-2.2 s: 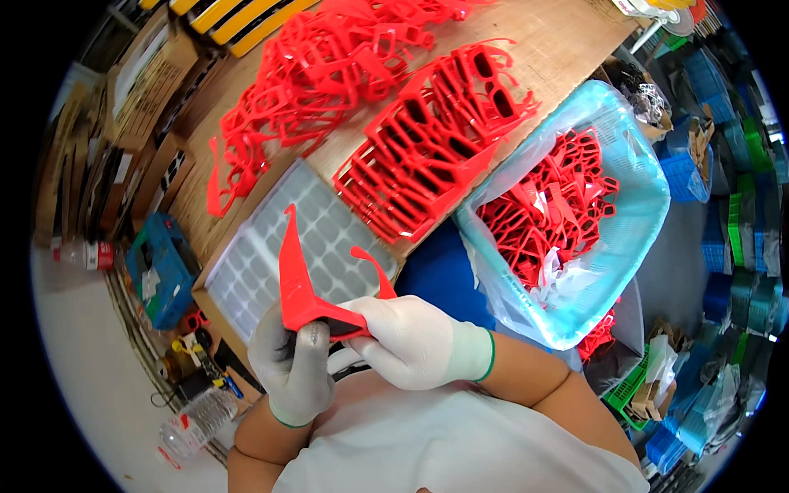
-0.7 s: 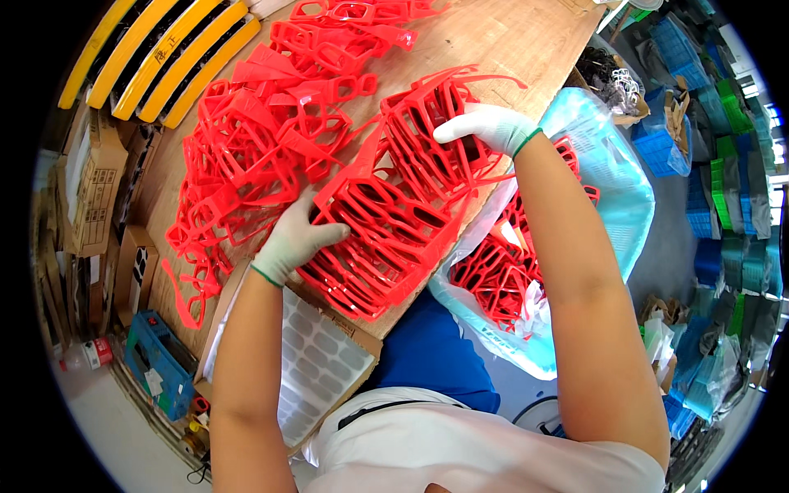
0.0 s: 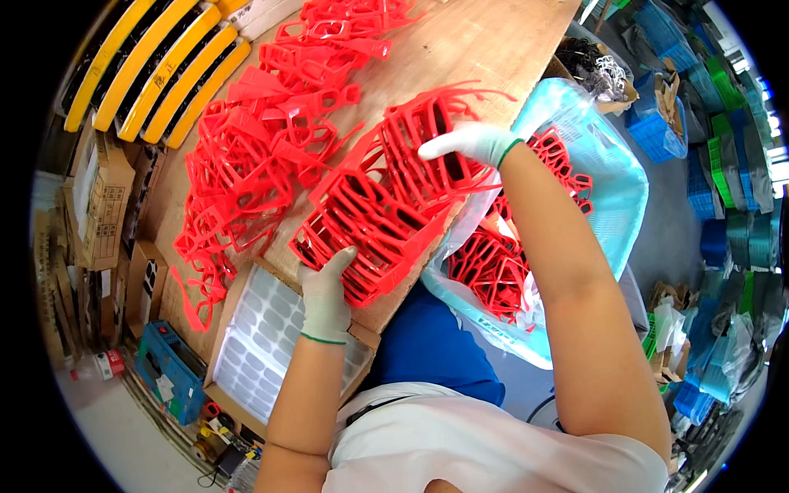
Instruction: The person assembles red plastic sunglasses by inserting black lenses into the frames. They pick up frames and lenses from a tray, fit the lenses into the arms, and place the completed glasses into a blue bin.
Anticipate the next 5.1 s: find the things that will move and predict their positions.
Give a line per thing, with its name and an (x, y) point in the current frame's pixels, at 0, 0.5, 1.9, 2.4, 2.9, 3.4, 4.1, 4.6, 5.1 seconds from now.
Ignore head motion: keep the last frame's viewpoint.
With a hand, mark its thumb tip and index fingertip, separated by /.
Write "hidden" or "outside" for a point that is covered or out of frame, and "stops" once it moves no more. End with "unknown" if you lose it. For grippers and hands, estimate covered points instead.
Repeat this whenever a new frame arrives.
stack of assembled red sunglasses: (390, 197) (425, 218) (562, 167) stops
thin white cover sheet: (266, 345) (266, 345) (266, 345) (266, 345) (266, 345) (266, 345) (277, 360) (297, 429) (508, 279)
left hand: (352, 252)/(331, 229) (357, 254)/(337, 216) (437, 171)/(430, 125) (430, 166)/(433, 126) (442, 166)/(436, 128) (382, 320)/(386, 295) (308, 414)/(294, 404) (293, 433)/(294, 425) (305, 424)/(305, 414)
right hand: (421, 151)/(414, 145) (472, 214)/(456, 172) (599, 184)/(626, 191) (595, 218)/(599, 209) (564, 229)/(579, 225) (491, 295)/(506, 277) (342, 351)/(345, 342) (305, 444)/(282, 428) (490, 297)/(490, 276)

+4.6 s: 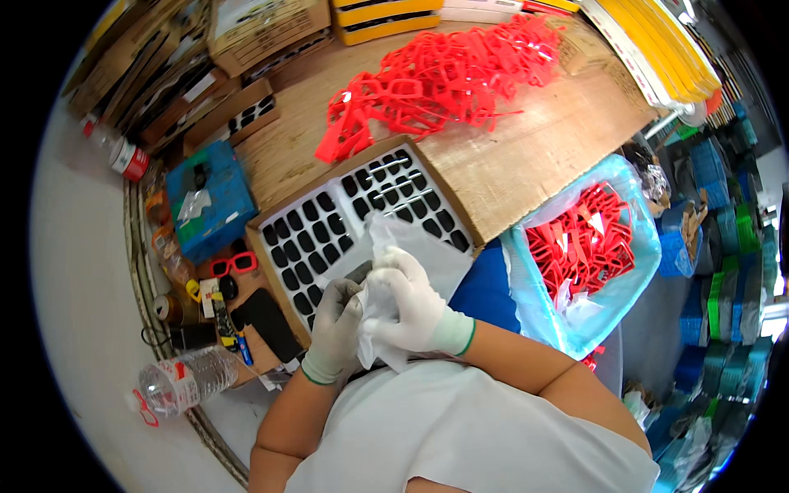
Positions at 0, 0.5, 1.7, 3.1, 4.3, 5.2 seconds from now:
thin white cover sheet: (394, 277) (585, 245) hidden hidden hidden hidden
cardboard tray of black lenses: (360, 232) (360, 232) (360, 232) (360, 232) (357, 235) (361, 260)
pile of empty red frames: (444, 80) (444, 80) (441, 79) (424, 97) (389, 97) (389, 97)
left hand: (357, 299)/(361, 292) (379, 294)/(379, 286) (309, 143)/(281, 125) (319, 124)/(313, 119) (329, 297)/(307, 270) (310, 302)/(287, 294)
right hand: (373, 312)/(373, 272) (555, 261)/(562, 243) (531, 214)/(539, 201) (510, 49)/(524, 60) (464, 218)/(466, 209) (471, 268)/(475, 266)

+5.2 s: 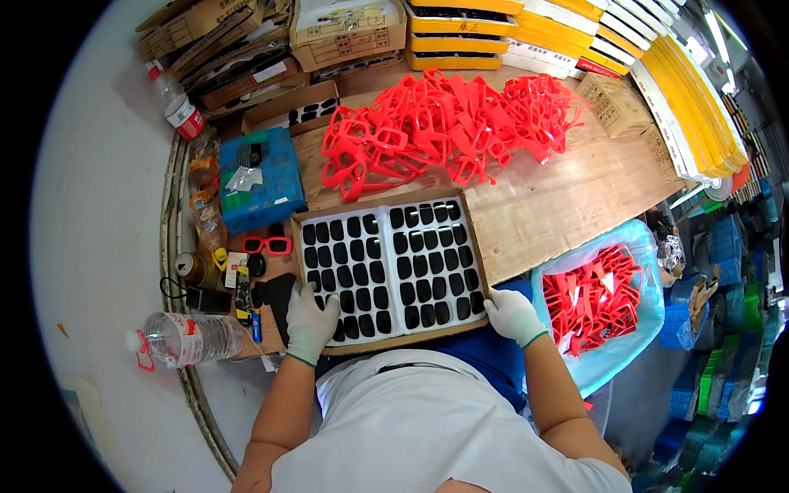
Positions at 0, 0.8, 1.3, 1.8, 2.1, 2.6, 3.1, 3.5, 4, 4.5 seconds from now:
cardboard tray of black lenses: (390, 271) (402, 258) stops
red sunglasses frame: hidden hidden hidden (338, 141) (316, 133) (315, 201) (401, 308) (377, 303) (339, 255) (363, 269)
left hand: (333, 297)/(311, 285) (346, 306)/(325, 292) (315, 231)/(299, 219) (339, 144)/(340, 145) (312, 149)/(298, 146) (320, 234)/(294, 208) (374, 324)/(370, 311) (309, 278)/(307, 259) (343, 264)/(356, 252) (358, 302)/(366, 296)
right hand: (487, 301)/(491, 300) (501, 272)/(512, 282) (494, 235)/(519, 219) (496, 239)/(521, 223) (492, 233)/(517, 216) (492, 230)/(515, 213) (477, 286)/(472, 248) (401, 324)/(398, 334) (416, 243)/(414, 239) (406, 212)/(413, 203)

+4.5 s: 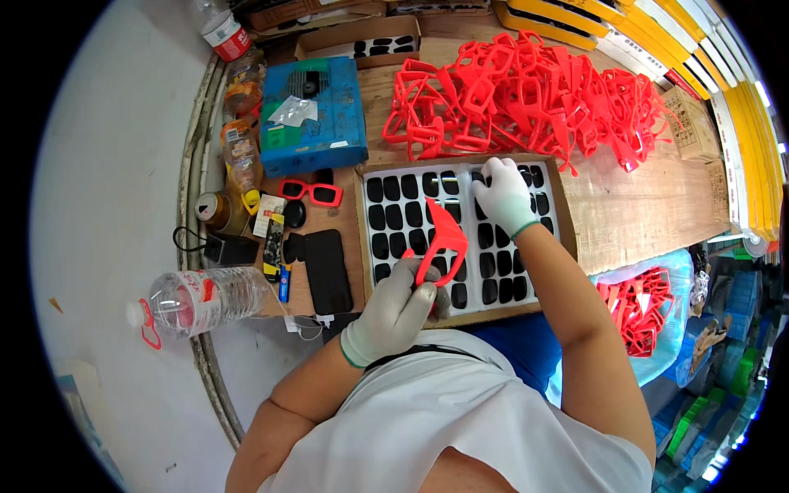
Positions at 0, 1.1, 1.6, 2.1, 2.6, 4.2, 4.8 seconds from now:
red sunglasses frame: (436, 253) (511, 287) (509, 298) (509, 301) (499, 299) (498, 303) (500, 314)
black lens: (481, 180) (509, 305) (509, 315) (508, 318) (499, 312) (498, 314) (503, 324)
left hand: (424, 291)/(434, 284) (499, 318)/(499, 307) (489, 324)/(488, 317) (487, 328)/(488, 322) (481, 321)/(477, 315) (485, 320)/(476, 319) (485, 335)/(489, 319)
right hand: (479, 184)/(489, 175) (528, 302)/(522, 286) (527, 310)/(507, 310) (525, 313)/(503, 315) (516, 313)/(495, 307) (513, 307)/(496, 311) (520, 316)/(501, 317)

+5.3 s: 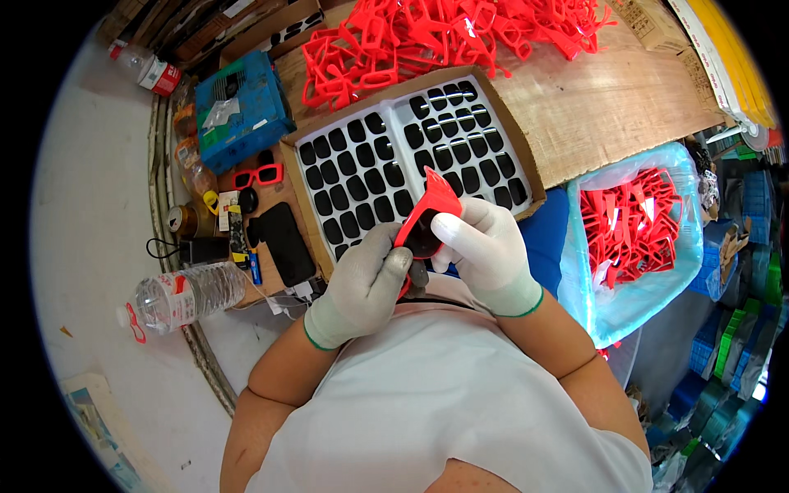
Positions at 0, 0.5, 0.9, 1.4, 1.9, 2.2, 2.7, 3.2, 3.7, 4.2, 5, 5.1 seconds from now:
red sunglasses frame: (422, 224) (418, 221) (419, 225) (397, 222) (417, 220) (411, 212) (405, 229) (392, 214) (411, 247) (455, 156) (401, 221) (399, 221)
black lens: (424, 234) (420, 231) (420, 239) (397, 234) (413, 232) (410, 227) (408, 246) (404, 232) (430, 249) (455, 198) hidden hidden
left hand: (404, 254)/(416, 242) (398, 250)/(411, 244) (403, 257)/(406, 244) (374, 249)/(384, 239) (401, 249)/(401, 242) (406, 241)/(400, 236) (395, 262)/(389, 239) (394, 251)/(391, 218) (415, 211)/(413, 212) (352, 122)/(350, 118) (386, 220)/(397, 209) (385, 218)/(393, 214)
right hand: (440, 220)/(425, 231) (439, 227)/(421, 232) (434, 236)/(421, 239) (411, 223)/(398, 233) (436, 227)/(415, 226) (425, 221)/(414, 225) (419, 257)/(404, 238) (408, 242)/(403, 239) (448, 253)/(450, 248) (464, 221)/(454, 161) (424, 246)/(414, 251) (423, 244)/(416, 252)

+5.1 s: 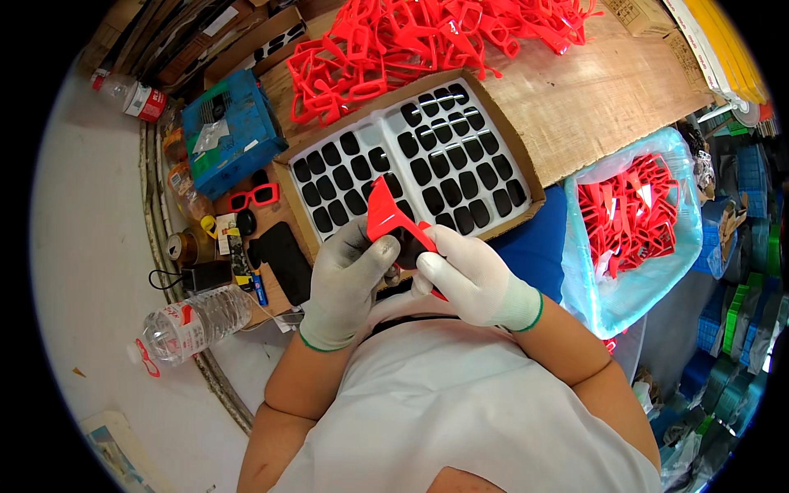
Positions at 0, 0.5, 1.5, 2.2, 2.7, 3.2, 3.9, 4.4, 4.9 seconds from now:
red sunglasses frame: (402, 239) (397, 245) (397, 245) (361, 255) (385, 230) (396, 230) (380, 222) (411, 247) (398, 254)
black lens: (404, 246) (402, 253) (395, 259) (372, 276) (387, 242) (398, 244) (401, 228) (404, 217) (407, 227)
left hand: (388, 237)/(395, 232) (385, 255)/(393, 245) (382, 254)/(388, 245) (358, 286)/(374, 265) (380, 244)/(380, 238) (383, 242)/(392, 232) (355, 214)/(350, 199) (397, 230)/(390, 213) (395, 236)/(383, 220)
right hand: (428, 260)/(421, 268) (428, 261)/(417, 273) (421, 274)/(399, 269) (395, 287)/(409, 300) (402, 259)/(412, 271) (423, 264)/(415, 259) (430, 295)/(412, 275) (418, 231)/(408, 228) (412, 242)/(421, 241)

